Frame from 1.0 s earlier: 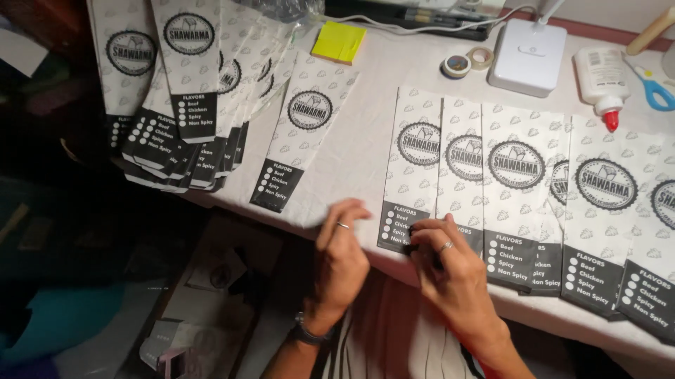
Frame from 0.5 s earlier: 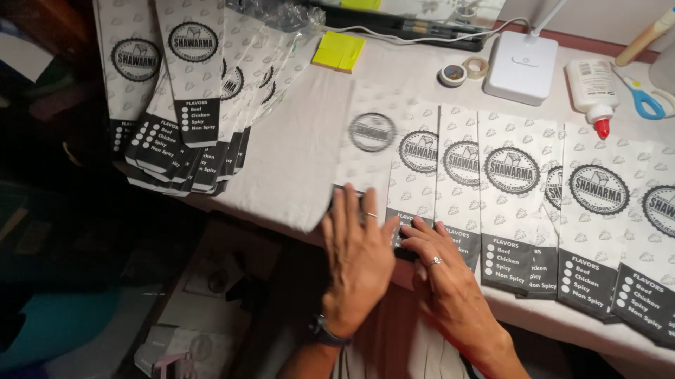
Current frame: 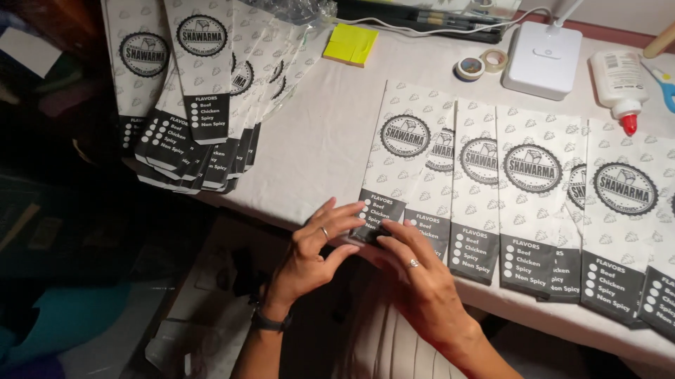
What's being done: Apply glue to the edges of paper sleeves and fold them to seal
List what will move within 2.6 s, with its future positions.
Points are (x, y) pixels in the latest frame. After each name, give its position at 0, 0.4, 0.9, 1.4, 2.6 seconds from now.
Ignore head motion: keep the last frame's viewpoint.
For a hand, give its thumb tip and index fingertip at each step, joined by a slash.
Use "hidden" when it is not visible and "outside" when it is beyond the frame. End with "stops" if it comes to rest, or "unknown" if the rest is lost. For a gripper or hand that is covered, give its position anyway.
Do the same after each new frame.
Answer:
left hand: (357, 242)/(363, 221) (362, 244)/(363, 239) (357, 233)/(355, 238) (355, 233)/(344, 225) (362, 228)/(362, 228)
right hand: (389, 262)/(384, 239) (389, 256)/(386, 243) (386, 247)/(390, 251) (385, 243)/(390, 245) (461, 274)/(460, 241)

